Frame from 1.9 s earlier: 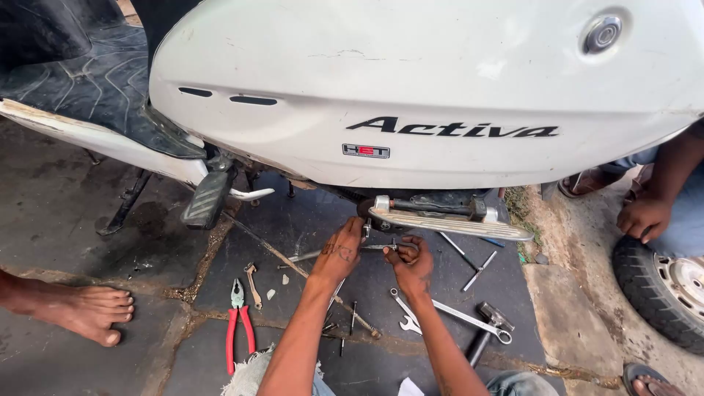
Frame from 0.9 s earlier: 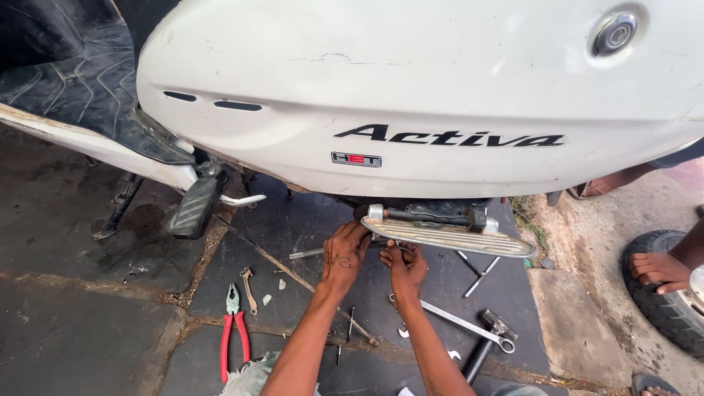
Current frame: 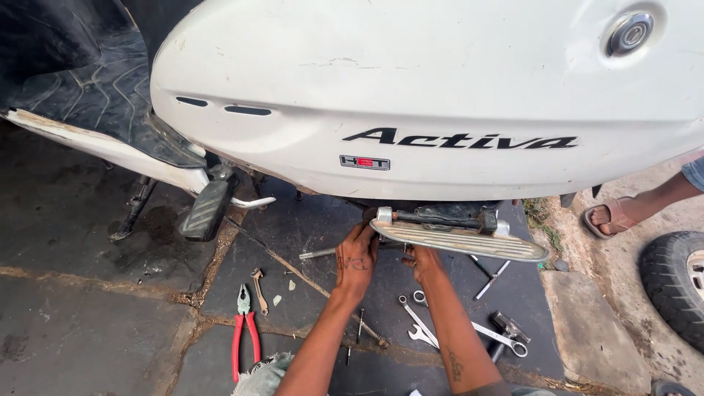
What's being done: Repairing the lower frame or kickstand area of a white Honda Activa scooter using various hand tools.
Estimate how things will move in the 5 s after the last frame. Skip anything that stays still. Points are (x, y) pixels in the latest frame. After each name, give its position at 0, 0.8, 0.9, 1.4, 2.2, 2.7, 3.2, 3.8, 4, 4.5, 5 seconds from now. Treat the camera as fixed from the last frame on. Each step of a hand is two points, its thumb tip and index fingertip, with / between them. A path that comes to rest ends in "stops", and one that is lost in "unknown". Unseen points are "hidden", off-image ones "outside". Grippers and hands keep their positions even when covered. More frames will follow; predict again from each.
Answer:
long double-ended ring spanner: (475, 327) (475, 327) (475, 327) (468, 313) (489, 290) (462, 274) (462, 262) (451, 265) (448, 263) (450, 261) (448, 279)
left hand: (370, 236)/(376, 220) (377, 233)/(374, 213) (378, 233)/(373, 217) (372, 234)/(372, 220) (385, 245)/(374, 225) (385, 244)/(373, 225) (377, 235)/(370, 228) (389, 245)/(367, 223) (387, 246)/(368, 226) (389, 247)/(370, 229) (376, 245)/(369, 228)
right hand: (408, 230)/(409, 229) (418, 228)/(406, 228) (445, 252)/(434, 251) (470, 310)/(463, 309) (480, 287)/(464, 273) (463, 263)/(446, 263) (473, 260)/(451, 258) (499, 256)/(483, 280) (483, 254)/(484, 279) (475, 232)/(472, 232) (443, 264)/(438, 262)

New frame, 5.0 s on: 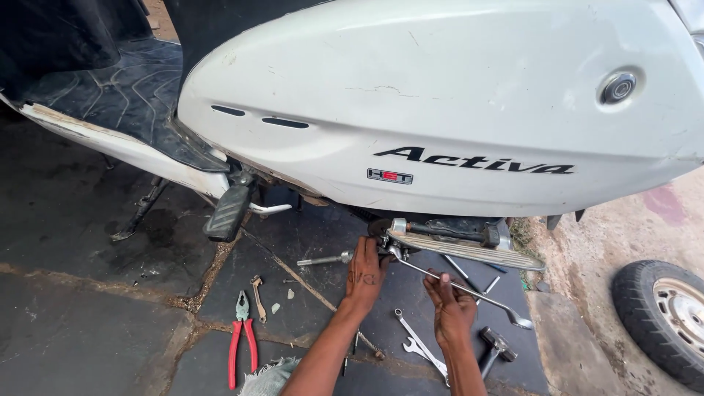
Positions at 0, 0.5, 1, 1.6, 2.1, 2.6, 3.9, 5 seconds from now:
long double-ended ring spanner: (459, 287) (436, 287) (445, 289) (466, 256) (455, 278) (448, 280) (466, 251) (461, 279)
left hand: (381, 258)/(376, 243) (390, 253)/(381, 239) (387, 249)/(380, 239) (387, 248)/(378, 239) (389, 250)/(379, 239) stops
right hand: (443, 278)/(438, 277) (435, 280)/(431, 281) (439, 278)/(434, 278) (442, 252)/(438, 253) (442, 263)/(428, 270) (437, 267)/(428, 267) (437, 247)/(422, 255) (444, 268)/(434, 267)

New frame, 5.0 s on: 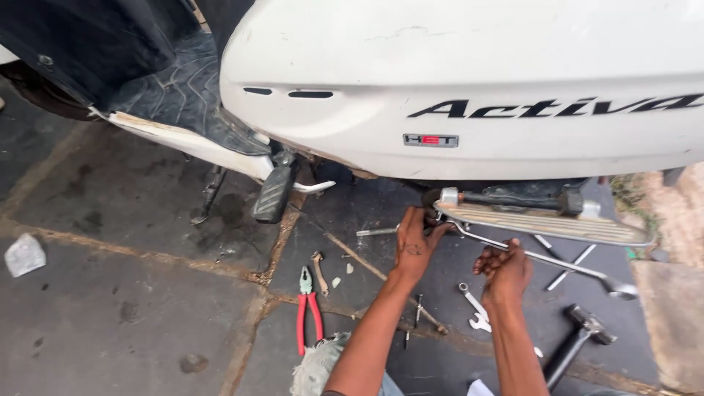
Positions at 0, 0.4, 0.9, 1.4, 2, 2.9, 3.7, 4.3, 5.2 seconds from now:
long double-ended ring spanner: (537, 256) (533, 234) (514, 260) (531, 222) (535, 230) (533, 217) (539, 217) (525, 292) (504, 308)
left hand: (450, 224)/(435, 213) (447, 224)/(432, 218) (446, 227)/(431, 220) (447, 227)/(431, 219) (445, 224)/(431, 218) (443, 223)/(430, 218) (448, 224)/(429, 220) (462, 241)/(432, 213) (439, 220)/(434, 216)
right hand: (515, 244)/(502, 243) (513, 232)/(501, 229) (507, 248)/(498, 245) (496, 224)/(480, 239) (510, 230)/(493, 233) (504, 221)/(484, 235) (507, 217)/(496, 219) (521, 276)/(515, 282) (456, 234)/(460, 227)

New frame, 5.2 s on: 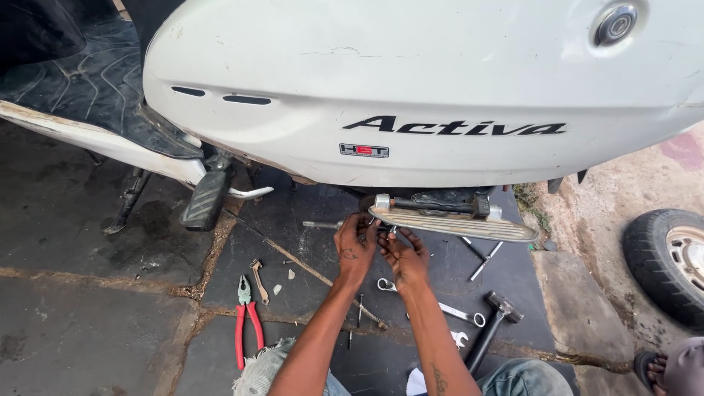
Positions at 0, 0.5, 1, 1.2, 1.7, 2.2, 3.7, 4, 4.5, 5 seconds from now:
long double-ended ring spanner: (433, 304) (433, 304) (433, 304) (433, 304) (433, 304) (433, 304) (432, 297) (431, 296) (445, 264) (443, 254)
left hand: (375, 223)/(371, 219) (375, 225)/(372, 217) (375, 225)/(362, 210) (370, 225)/(358, 209) (373, 225)/(364, 224) (374, 225)/(363, 233) (393, 234)/(365, 196) (389, 231)/(362, 207) (387, 234)/(377, 229) (376, 231)/(377, 228)
right hand: (391, 235)/(396, 228) (396, 237)/(398, 236) (401, 237)/(396, 239) (401, 234)/(394, 239) (402, 234)/(396, 241) (401, 235)/(398, 237) (432, 287)/(423, 292) (424, 284)/(420, 290) (456, 258)/(442, 260) (444, 247)/(438, 249)

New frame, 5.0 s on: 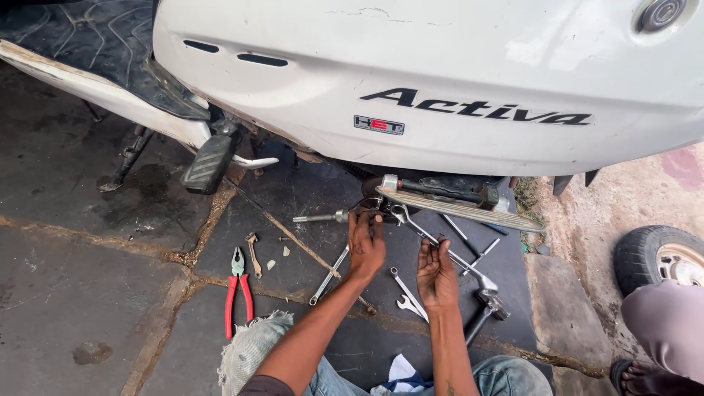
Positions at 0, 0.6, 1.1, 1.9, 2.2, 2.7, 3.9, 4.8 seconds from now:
long double-ended ring spanner: (442, 246) (424, 252) (415, 251) (416, 256) (436, 248) (462, 227) stops
left hand: (379, 218)/(379, 216) (396, 217)/(384, 219) (396, 216)/(384, 220) (398, 217)/(382, 217) (400, 215)/(381, 220) (391, 212)/(384, 226) (378, 214)/(376, 218) (381, 214)/(375, 219)
right hand: (445, 239)/(438, 242) (426, 243)/(421, 244) (420, 245)/(413, 246) (419, 244)/(411, 249) (439, 237)/(427, 244) (445, 216)/(437, 222) (443, 220)/(437, 231) (444, 220)/(435, 229)

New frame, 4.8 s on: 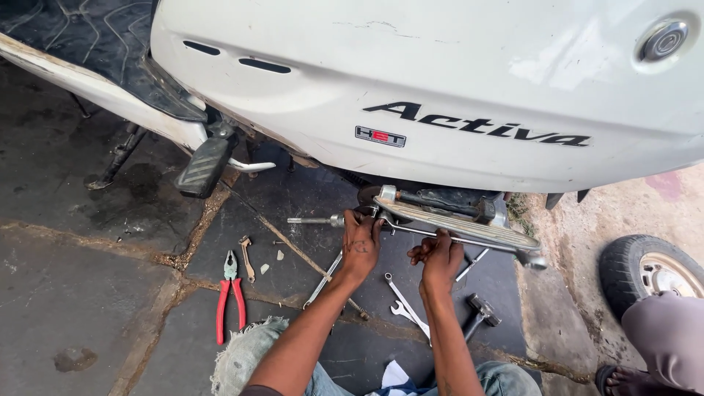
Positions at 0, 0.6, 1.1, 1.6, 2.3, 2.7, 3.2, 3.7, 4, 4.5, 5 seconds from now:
long double-ended ring spanner: (456, 240) (442, 255) (450, 251) (458, 235) (428, 260) (462, 225) (417, 266) (462, 222) (460, 245) (430, 259) (464, 226)
right hand: (443, 229)/(434, 237) (434, 245)/(427, 252) (444, 243)/(433, 243) (444, 227)/(434, 232) (429, 252)/(421, 257) (445, 228)/(429, 241) (419, 258)/(413, 261) (440, 226)/(428, 234) (449, 235)/(437, 242) (430, 252)/(421, 257) (443, 222)/(427, 231)

